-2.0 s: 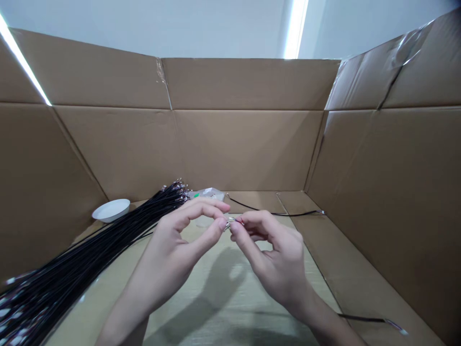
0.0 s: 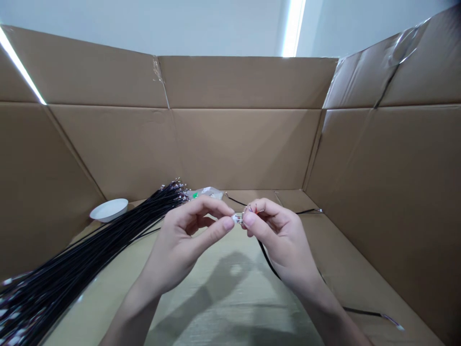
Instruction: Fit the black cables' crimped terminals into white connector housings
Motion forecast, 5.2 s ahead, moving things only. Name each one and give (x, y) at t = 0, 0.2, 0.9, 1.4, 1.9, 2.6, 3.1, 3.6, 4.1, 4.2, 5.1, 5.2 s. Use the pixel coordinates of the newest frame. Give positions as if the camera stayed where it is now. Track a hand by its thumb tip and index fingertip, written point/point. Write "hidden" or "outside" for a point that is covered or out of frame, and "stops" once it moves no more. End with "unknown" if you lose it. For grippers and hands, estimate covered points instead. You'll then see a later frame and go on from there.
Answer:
black cable with coloured wires: (277, 275) (284, 293) (283, 278) (348, 298) (278, 270) (285, 297) (285, 293) (282, 292) (286, 289) (287, 289) (288, 296) (289, 299)
small white connector housing: (235, 218) (238, 218) (245, 220) (243, 219) (244, 222) (234, 223) (234, 223) (232, 228) (235, 222) (235, 222) (235, 227) (235, 227)
left hand: (236, 220)/(234, 219) (239, 219)/(236, 217) (244, 222)/(241, 221) (241, 224)/(241, 220) (242, 226)/(241, 224) (231, 220)/(237, 222) (233, 221)/(231, 234) (230, 222)/(229, 232) (238, 219)/(232, 213) (239, 219)/(229, 213) (241, 223)/(220, 216) (243, 224)/(224, 217)
right hand: (240, 215)/(244, 225) (242, 216)/(247, 229) (250, 221)/(257, 230) (250, 227)/(260, 231) (245, 224)/(254, 232) (238, 222)/(242, 228) (236, 228)/(238, 232) (234, 227)/(237, 235) (242, 224)/(250, 233) (242, 222)/(250, 233) (242, 229)/(253, 237) (243, 228)/(254, 237)

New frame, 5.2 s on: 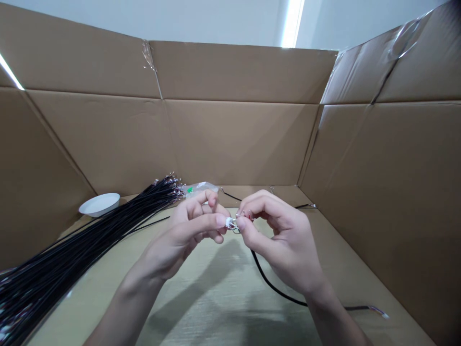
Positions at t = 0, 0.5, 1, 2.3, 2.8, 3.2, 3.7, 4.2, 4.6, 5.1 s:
black cable with coloured wires: (281, 293) (284, 297) (270, 277) (336, 297) (317, 269) (322, 284) (324, 283) (310, 268) (323, 288) (327, 303)
small white connector housing: (228, 222) (231, 224) (227, 224) (226, 220) (227, 214) (228, 215) (224, 207) (223, 207) (223, 207) (225, 202)
left hand: (236, 219)/(217, 212) (237, 221)/(224, 208) (236, 224)/(201, 215) (211, 238)/(204, 236) (229, 221)/(234, 213) (232, 223)/(235, 214) (228, 213)/(220, 192) (213, 217)/(242, 210) (223, 213)/(229, 209) (229, 212)/(224, 201)
right hand: (236, 223)/(247, 232) (238, 223)/(250, 233) (235, 226)/(242, 234) (233, 213)/(238, 213) (236, 215)/(239, 218) (234, 210)/(237, 211) (232, 210)/(234, 209) (227, 211)/(228, 212) (232, 208)/(233, 207) (240, 203)/(241, 200)

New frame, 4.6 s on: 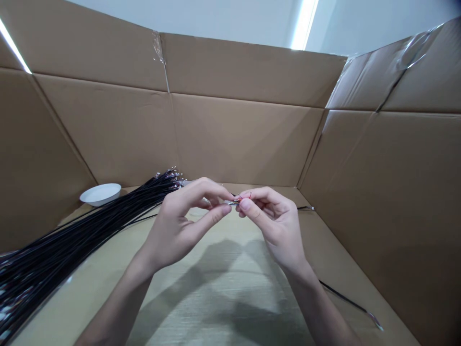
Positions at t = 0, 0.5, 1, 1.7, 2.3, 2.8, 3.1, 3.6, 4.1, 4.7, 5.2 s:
black cable with coloured wires: (324, 284) (327, 299) (328, 299) (315, 294) (322, 296) (276, 276) (326, 297) (277, 272) (332, 291) (321, 281) (317, 269)
small white connector housing: (228, 203) (231, 198) (234, 203) (216, 216) (225, 208) (228, 207) (232, 209) (235, 214) (234, 213) (233, 211) (242, 215)
left hand: (227, 208)/(233, 204) (233, 207)/(229, 196) (234, 205)/(239, 203) (233, 216)/(228, 229) (224, 206)/(223, 212) (231, 205)/(227, 207) (235, 208)/(234, 206) (239, 212)/(238, 211) (240, 214)/(236, 211) (240, 211)/(236, 209) (248, 219)/(243, 213)
right hand: (237, 204)/(238, 203) (245, 199)/(246, 196) (246, 203)/(247, 200) (230, 222)/(232, 220) (231, 218)/(234, 217) (239, 211)/(265, 194) (241, 217)/(267, 202) (248, 224)/(279, 210) (246, 221)/(277, 211) (247, 218)/(273, 228) (254, 215)/(280, 236)

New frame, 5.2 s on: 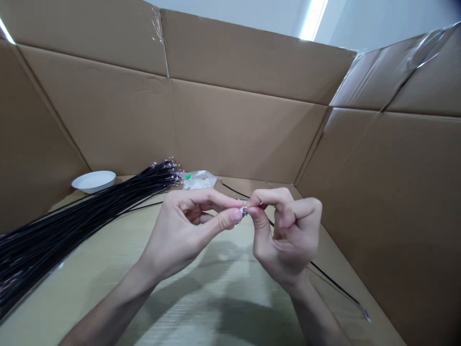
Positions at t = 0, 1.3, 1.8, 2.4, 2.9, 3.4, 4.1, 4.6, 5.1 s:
black cable with coloured wires: (316, 267) (325, 284) (318, 272) (332, 290) (284, 271) (281, 268) (319, 277) (276, 266) (280, 273)
small white connector housing: (241, 210) (240, 213) (239, 211) (241, 209) (242, 211) (239, 207) (238, 205) (235, 202) (244, 208)
left hand: (248, 215)/(243, 209) (245, 216)/(239, 216) (247, 214)/(241, 213) (246, 210)/(245, 207) (245, 211)/(245, 207) (242, 208)/(242, 205) (247, 209)/(242, 206) (239, 204)/(236, 198) (244, 206)/(247, 207)
right hand: (253, 211)/(279, 234) (253, 212)/(279, 234) (251, 213)/(270, 238) (250, 214)/(287, 212) (249, 218)/(286, 209) (246, 212)/(283, 209) (242, 215)/(284, 233) (243, 212)/(280, 203) (247, 208)/(278, 196)

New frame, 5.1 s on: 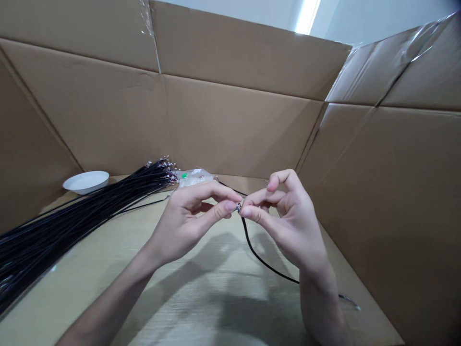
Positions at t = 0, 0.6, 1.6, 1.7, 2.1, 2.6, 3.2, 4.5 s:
black cable with coloured wires: (274, 270) (272, 271) (269, 266) (269, 262) (268, 277) (265, 277) (263, 270) (327, 284)
small white connector housing: (238, 206) (229, 197) (230, 195) (229, 195) (229, 195) hidden hidden (231, 206)
left hand: (237, 204)/(241, 205) (231, 192)/(231, 195) (228, 191)/(231, 193) (227, 192)/(231, 195) (230, 192)/(232, 192) (222, 208)/(230, 206) (223, 198)/(221, 195) (237, 204)/(229, 204)
right hand: (240, 206)/(272, 193) (242, 203)/(265, 178) (234, 196)/(260, 174) (230, 201)/(262, 176) (235, 198)/(264, 180) (230, 203)/(256, 184) (233, 203)/(261, 196) (240, 216)/(261, 209)

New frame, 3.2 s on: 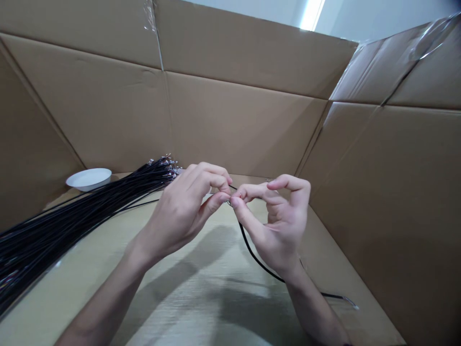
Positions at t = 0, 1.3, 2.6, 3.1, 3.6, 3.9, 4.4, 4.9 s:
black cable with coloured wires: (268, 270) (333, 286) (323, 286) (323, 284) (277, 261) (279, 260) (347, 286) (347, 284)
small white connector housing: hidden (235, 205) (233, 209) (232, 207) (231, 201) (235, 206) (241, 212) (243, 214)
left hand: (227, 196)/(225, 194) (241, 203)/(233, 203) (227, 210)/(233, 215) (225, 208)/(234, 212) (226, 201)/(236, 200) (231, 204)/(239, 206) (239, 213)/(242, 213) (242, 215)/(245, 216)
right hand: (237, 202)/(266, 195) (244, 215)/(266, 208) (246, 208)/(261, 230) (244, 208)/(273, 219) (240, 207)/(240, 209) (246, 212)/(250, 218) (255, 226)/(262, 232) (256, 225)/(262, 231)

